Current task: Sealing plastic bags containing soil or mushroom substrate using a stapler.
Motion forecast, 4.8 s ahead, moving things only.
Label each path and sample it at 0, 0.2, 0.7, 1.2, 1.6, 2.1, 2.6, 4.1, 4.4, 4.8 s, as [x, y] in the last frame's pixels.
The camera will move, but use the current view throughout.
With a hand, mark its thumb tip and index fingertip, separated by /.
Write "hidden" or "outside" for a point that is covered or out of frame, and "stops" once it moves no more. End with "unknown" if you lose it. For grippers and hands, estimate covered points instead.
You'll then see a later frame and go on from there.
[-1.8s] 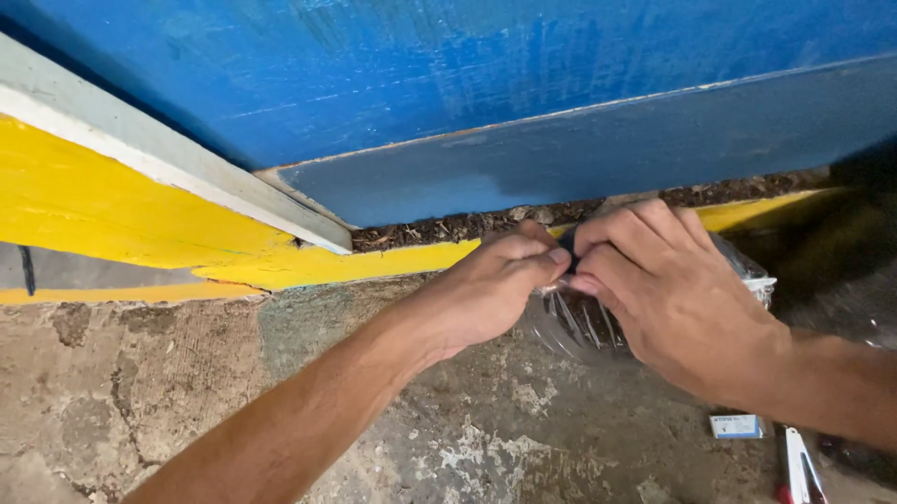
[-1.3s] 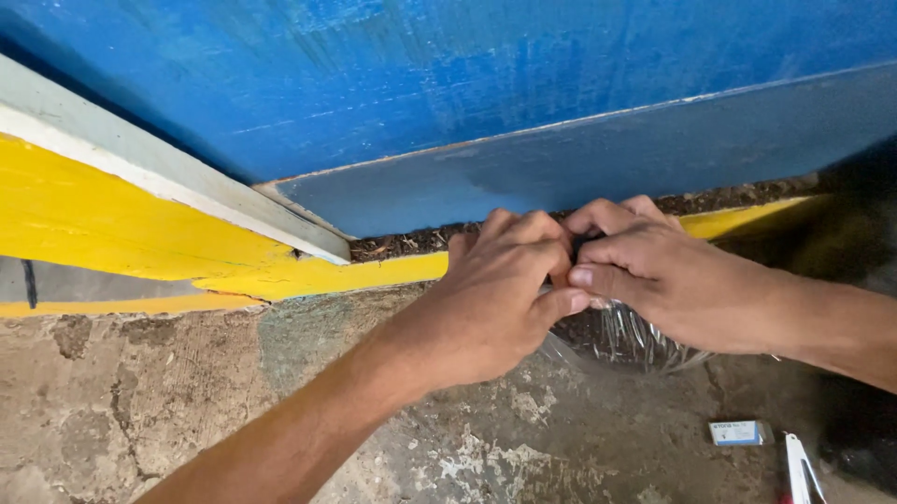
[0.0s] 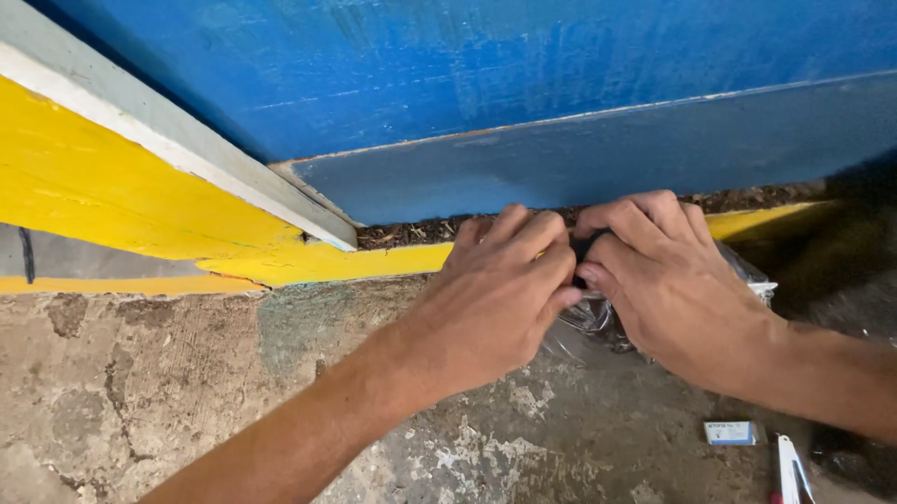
clear plastic bag of soil: [638, 287] [629, 288] [628, 293] [619, 289] [615, 285] [619, 291] [610, 282] [602, 279] [614, 275] [613, 279]
left hand: [585, 302]/[557, 286] [564, 272]/[551, 294] [570, 255]/[546, 285] [555, 265]/[544, 298] [545, 255]/[559, 282] [547, 257]/[533, 290] [535, 274]/[554, 294] [533, 257]/[531, 279] [525, 260]/[533, 280] [536, 278]/[533, 266]
right hand: [591, 282]/[596, 273] [587, 302]/[595, 279] [580, 276]/[584, 273] [577, 292]/[592, 267] [562, 303]/[578, 266] [576, 287]/[578, 280] [574, 280]/[579, 258] [544, 304]/[571, 252] [548, 290]/[558, 269] [561, 272]/[572, 268]

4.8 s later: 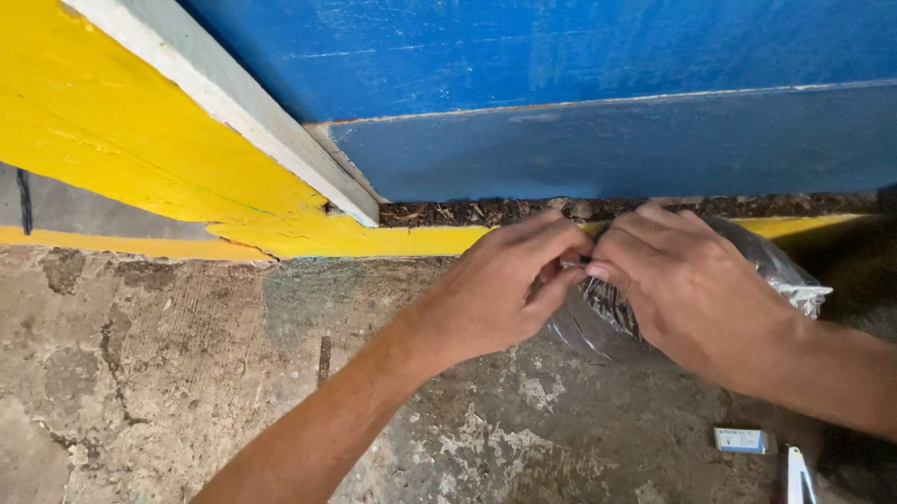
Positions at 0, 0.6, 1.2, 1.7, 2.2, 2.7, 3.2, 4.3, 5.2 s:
clear plastic bag of soil: [666, 287] [676, 281] [667, 281] [666, 291] [669, 288] [668, 282] [673, 282] [685, 272] [695, 263]
left hand: [582, 280]/[579, 266] [561, 292]/[563, 300] [617, 300]/[611, 300] [605, 320]/[608, 297] [615, 286]/[609, 268] [622, 277]/[620, 262] [617, 278]/[620, 269] [624, 276]/[624, 263] [620, 267]/[615, 261]
right hand: [606, 275]/[617, 272] [603, 297]/[611, 284] [633, 287]/[623, 268] [626, 319]/[622, 295] [649, 281]/[629, 264] [646, 307]/[646, 264] [653, 305]/[672, 277] [710, 305]/[713, 273] outside

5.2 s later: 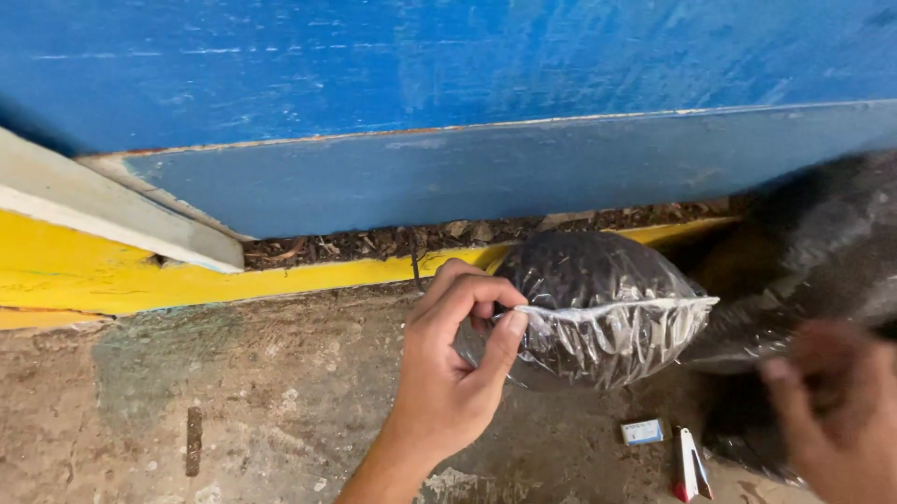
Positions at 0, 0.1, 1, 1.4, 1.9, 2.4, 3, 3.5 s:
clear plastic bag of soil: [596, 308] [604, 308] [597, 310] [569, 304] [562, 307] [565, 305] [558, 306] [559, 311]
metal stapler with pink tips: [690, 465] [690, 465] [688, 416] [685, 354] [600, 324] [554, 333] [535, 319] [541, 318]
right hand: [778, 373]/[798, 365] [715, 435]/[760, 404] unknown

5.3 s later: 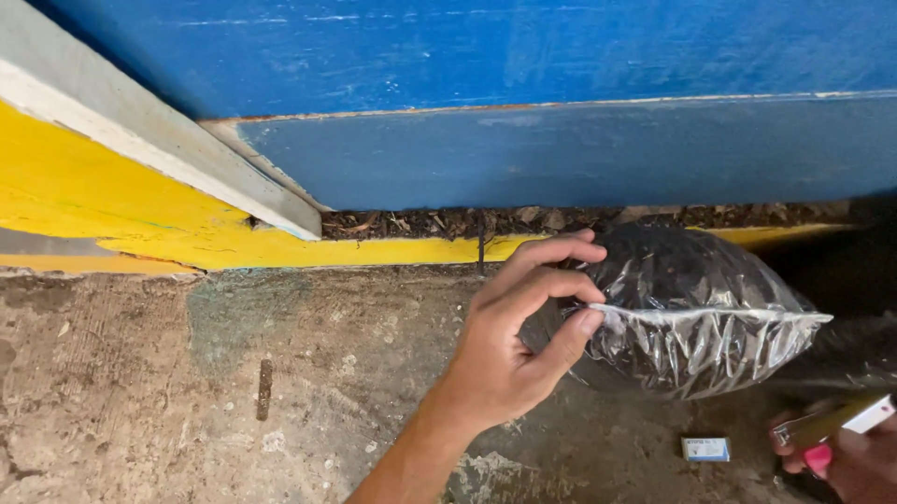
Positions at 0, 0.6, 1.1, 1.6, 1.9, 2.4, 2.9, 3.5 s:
clear plastic bag of soil: [694, 311] [698, 311] [727, 311] [727, 310] [689, 304] [665, 296] [660, 298] [667, 303]
metal stapler with pink tips: [834, 427] [756, 464] [748, 456] outside [846, 344] [753, 313] [730, 314] [719, 294]
left hand: [601, 321]/[600, 304] [634, 357]/[621, 296] [669, 332]/[653, 331] [675, 332]/[656, 321] [639, 338]/[631, 328] [643, 334]/[633, 318] [640, 337]/[629, 309] [663, 357]/[638, 296]
right hand: [831, 428]/[807, 410] [737, 480]/[763, 477] [748, 457]/[748, 449] [862, 394]/[874, 330] [780, 371]/[796, 300] [727, 340]/[731, 282] [708, 345]/[709, 285] [700, 341]/[699, 287]

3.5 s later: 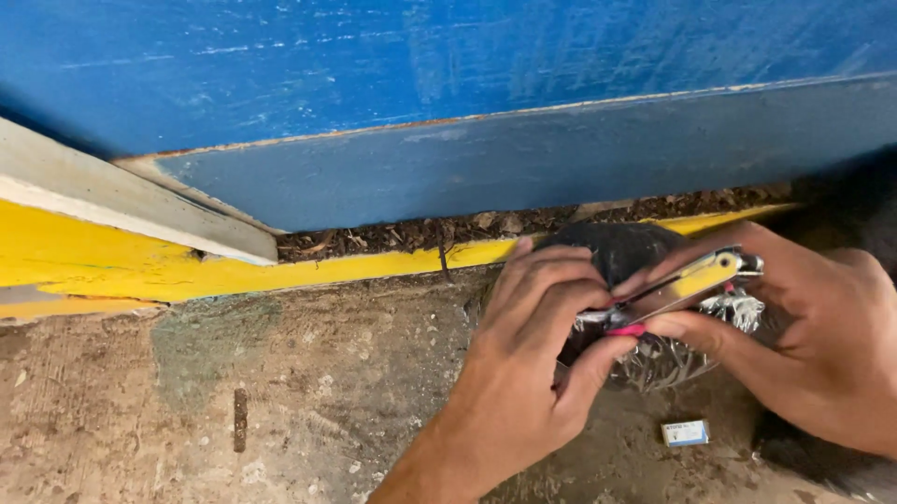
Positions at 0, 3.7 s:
clear plastic bag of soil: [634, 301] [310, 316]
metal stapler with pink tips: [684, 290] [811, 482]
right hand: [672, 333]/[668, 278] [400, 366]/[392, 320]

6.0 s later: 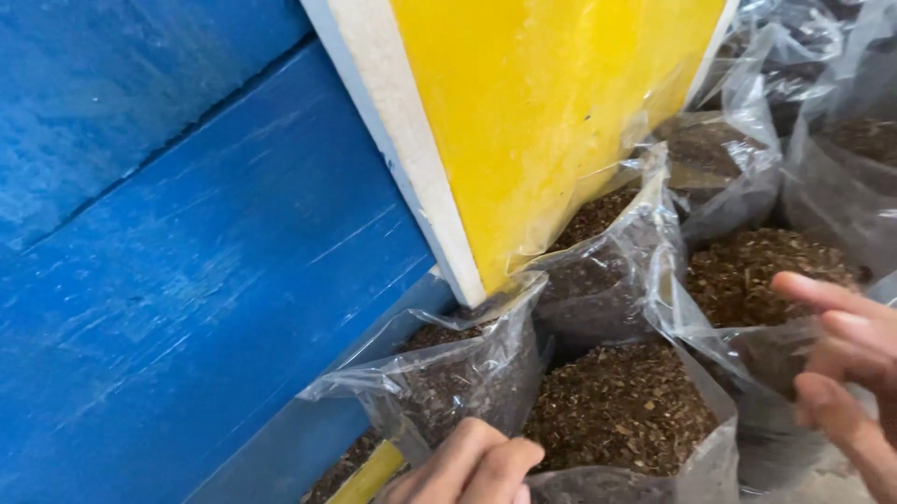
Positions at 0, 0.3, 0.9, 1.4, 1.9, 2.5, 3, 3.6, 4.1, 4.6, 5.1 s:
clear plastic bag of soil: [624, 420] [630, 443] [631, 458] [627, 444] [631, 434] outside outside outside outside outside outside
left hand: [522, 482]/[528, 461] outside outside outside outside outside outside outside outside outside outside
right hand: [833, 447]/[832, 400] [712, 387]/[635, 344] [666, 434]/[593, 420] [649, 393]/[618, 374] [685, 422]/[663, 400] outside outside outside outside outside outside

